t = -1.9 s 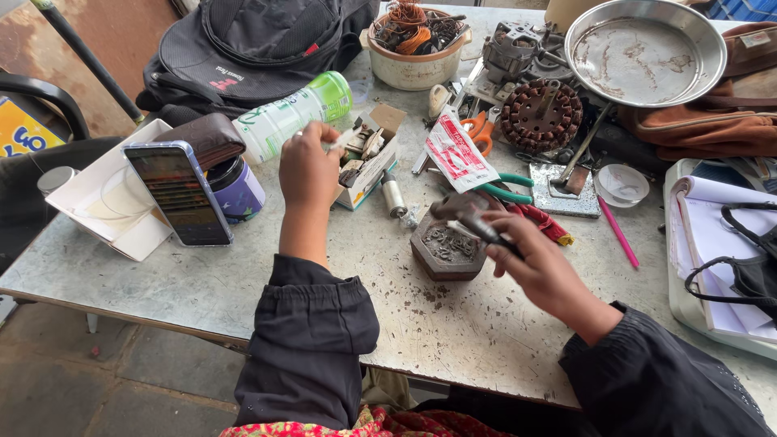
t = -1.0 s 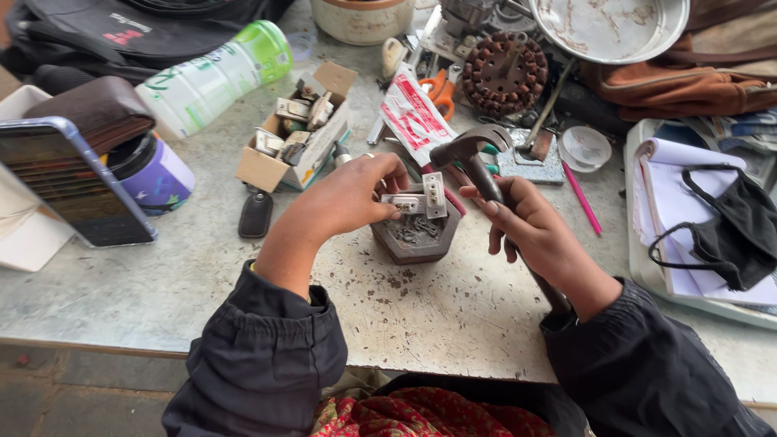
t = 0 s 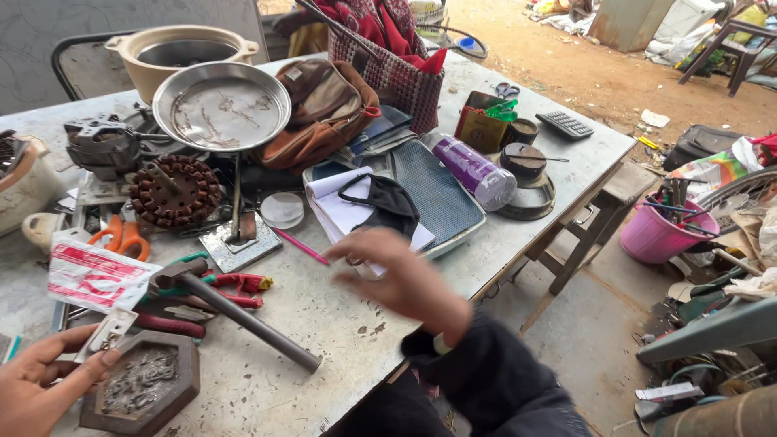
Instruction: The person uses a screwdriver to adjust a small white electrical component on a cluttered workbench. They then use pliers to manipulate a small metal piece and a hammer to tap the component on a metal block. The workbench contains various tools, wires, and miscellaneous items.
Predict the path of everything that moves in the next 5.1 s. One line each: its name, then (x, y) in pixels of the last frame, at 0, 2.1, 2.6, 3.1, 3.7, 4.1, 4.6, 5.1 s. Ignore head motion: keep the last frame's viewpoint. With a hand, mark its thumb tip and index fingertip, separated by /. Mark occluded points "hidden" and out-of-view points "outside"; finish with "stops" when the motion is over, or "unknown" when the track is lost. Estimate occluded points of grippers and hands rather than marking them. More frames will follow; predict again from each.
small white electrical switch: (107, 335) (111, 326) (101, 316) (108, 318) (57, 325) (45, 328) stops
yellow tin of tools: (482, 125) hidden (307, 307) (295, 246) stops
green-handled screwdriver: hidden hidden hidden hidden hidden (306, 204) (302, 207) (317, 172)
left hand: (108, 357)/(102, 333) (122, 346)/(97, 335) (113, 337)/(102, 316) (120, 339)/(106, 310) (55, 331)/(74, 294) (58, 337)/(48, 293) (58, 332)/(49, 294) (22, 337)/(48, 294)

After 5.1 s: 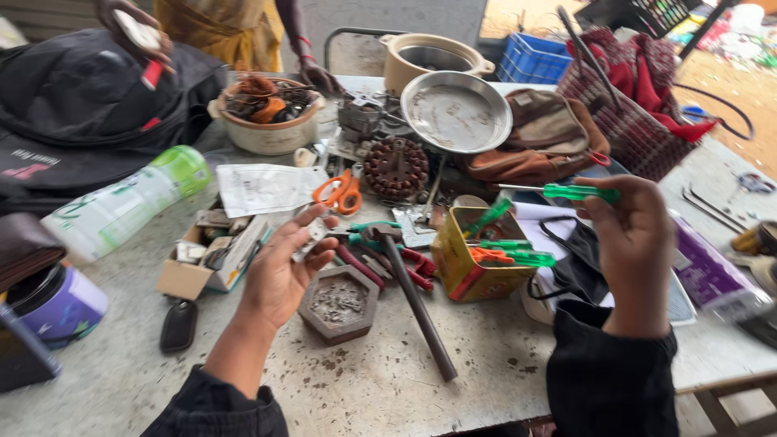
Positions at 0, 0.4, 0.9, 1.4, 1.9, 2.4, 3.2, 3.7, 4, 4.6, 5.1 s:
small white electrical switch: (311, 237) (305, 254) (313, 243) (310, 243) (322, 241) (316, 241) (311, 242) (328, 259) (311, 260) (319, 285) (326, 308)
green-handled screwdriver: (561, 192) (389, 271) (408, 263) (422, 254) (514, 216) (521, 228) (535, 219) (450, 234) (414, 258) (409, 275) (407, 285)
left hand: (302, 232)/(321, 211) (310, 228)/(336, 216) (312, 226)/(338, 213) (307, 228)/(329, 212) (302, 229)/(323, 215) (301, 229)/(321, 216) (299, 231)/(322, 216) (346, 256)/(356, 239) (349, 255)/(355, 244) (388, 297)/(383, 264) (239, 204)/(254, 193)
right hand: (590, 198)/(603, 185) (423, 272)/(436, 258) (444, 268)/(455, 257) (458, 257)/(479, 244) (517, 229)/(542, 199) (528, 229)/(540, 211) (569, 208)/(567, 204) (508, 230)/(506, 224) (437, 274)/(437, 248) (417, 287)/(410, 269) (409, 294)/(400, 285)

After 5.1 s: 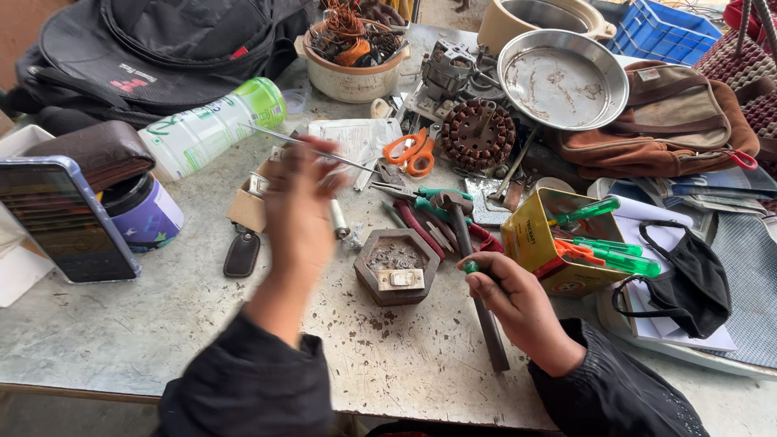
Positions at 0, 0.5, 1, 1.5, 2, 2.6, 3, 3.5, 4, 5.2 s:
green-handled screwdriver: (471, 267) (500, 251) (486, 257) (484, 260) (482, 259) (467, 269) (488, 256) stops
left hand: (317, 150)/(333, 141) (431, 248)/(443, 236) (434, 257)/(441, 249) (442, 267)/(437, 264) (440, 263)/(441, 261) (444, 260)/(451, 251) (420, 227)/(426, 227) (427, 228)/(425, 239) (429, 230)/(422, 243) (432, 234)/(417, 247)
right hand: (473, 277)/(463, 265) (508, 263)/(502, 237) (499, 268)/(488, 243) (497, 268)/(483, 249) (495, 270)/(481, 249) (469, 277)/(467, 257) (494, 265)/(501, 249) (495, 267)/(503, 250) (495, 268)/(504, 252) (491, 274)/(494, 252)

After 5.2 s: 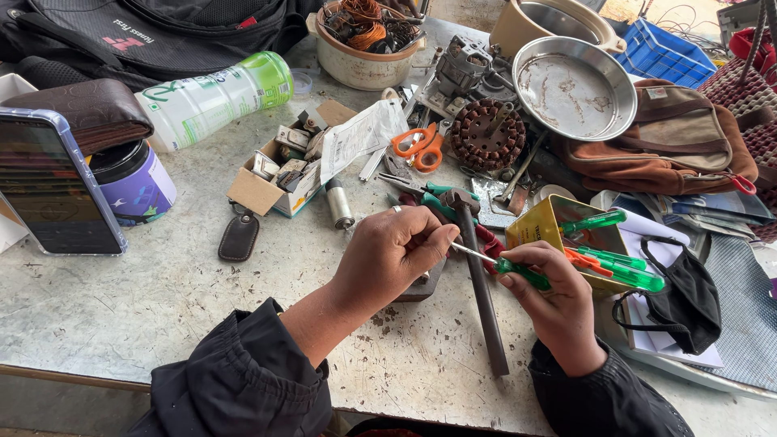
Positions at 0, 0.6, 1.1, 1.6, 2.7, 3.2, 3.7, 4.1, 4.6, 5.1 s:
small white electrical switch: hidden hidden hidden hidden (464, 231) (474, 228) (483, 223) (482, 224) (492, 225) (491, 226)
green-handled screwdriver: (501, 265) (493, 267) (488, 268) (484, 278) (484, 293) (486, 298) stops
left hand: (452, 233)/(434, 246) (474, 258)/(465, 251) (471, 253)/(467, 256) (469, 269)/(464, 248) (429, 219)/(455, 217) (436, 223)/(458, 217) (442, 226)/(458, 216) (434, 226)/(456, 217) (442, 231)/(461, 221) (442, 229)/(463, 223)
right hand: (501, 278)/(506, 256) (508, 278)/(496, 263) (503, 277)/(489, 264) (492, 298)/(482, 267) (491, 299)/(469, 289) (502, 294)/(472, 293) (501, 290)/(467, 294) (503, 291)/(466, 292) (504, 295)/(465, 303) (498, 302)/(461, 303)

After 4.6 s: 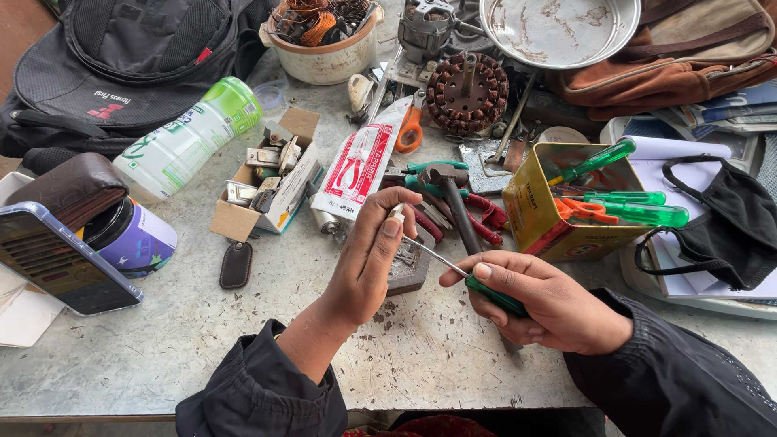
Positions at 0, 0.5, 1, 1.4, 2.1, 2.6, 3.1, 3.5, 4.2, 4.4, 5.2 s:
green-handled screwdriver: (470, 279) (470, 279) (461, 271) (457, 264) (469, 269) (465, 270) (459, 272) (457, 269) (461, 272) (457, 271) (452, 283)
left hand: (392, 220)/(416, 202) (393, 216)/(420, 202) (400, 219)/(420, 204) (400, 216)/(419, 207) (384, 206)/(412, 199) (394, 214)/(416, 201) (394, 215)/(422, 202) (394, 217)/(421, 206) (392, 217)/(417, 199) (394, 218)/(422, 206) (400, 225)/(422, 209)
right hand: (483, 268)/(447, 283) (478, 276)/(444, 284) (466, 282)/(449, 262) (460, 289)/(446, 251) (468, 281)/(460, 260) (465, 281)/(454, 265) (461, 289)/(449, 262) (461, 298)/(446, 258) (464, 295)/(452, 258) (459, 302)/(447, 252) (447, 294)/(420, 282)

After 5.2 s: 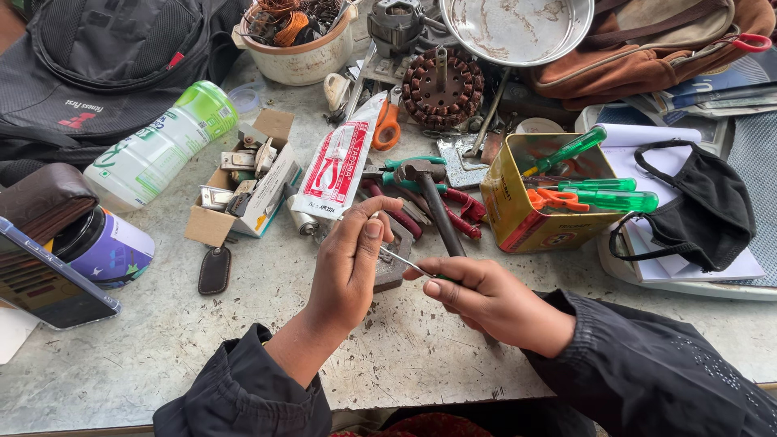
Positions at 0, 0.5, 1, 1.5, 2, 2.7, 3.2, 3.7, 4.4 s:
small white electrical switch: (374, 220) (367, 232) (367, 223) (367, 215) (367, 224) (379, 197) (404, 215) (380, 214) (338, 213)
green-handled screwdriver: (432, 277) (427, 290) (429, 267) (436, 267) (447, 265) (464, 217) (434, 216) (479, 210) (422, 269)
left hand: (375, 222)/(397, 205) (363, 231)/(390, 219) (377, 217)/(397, 210) (362, 208)/(391, 198) (353, 200)/(393, 192) (364, 174)/(392, 166) (395, 184)/(426, 178) (247, 143)/(257, 115) (315, 181)/(364, 185)
right hand: (426, 288)/(401, 277) (432, 289)/(398, 299) (427, 287)/(414, 254) (435, 283)/(422, 252) (448, 287)/(438, 254) (439, 233)/(452, 209) (424, 232)/(430, 212) (467, 224)/(481, 213) (422, 283)/(404, 262)

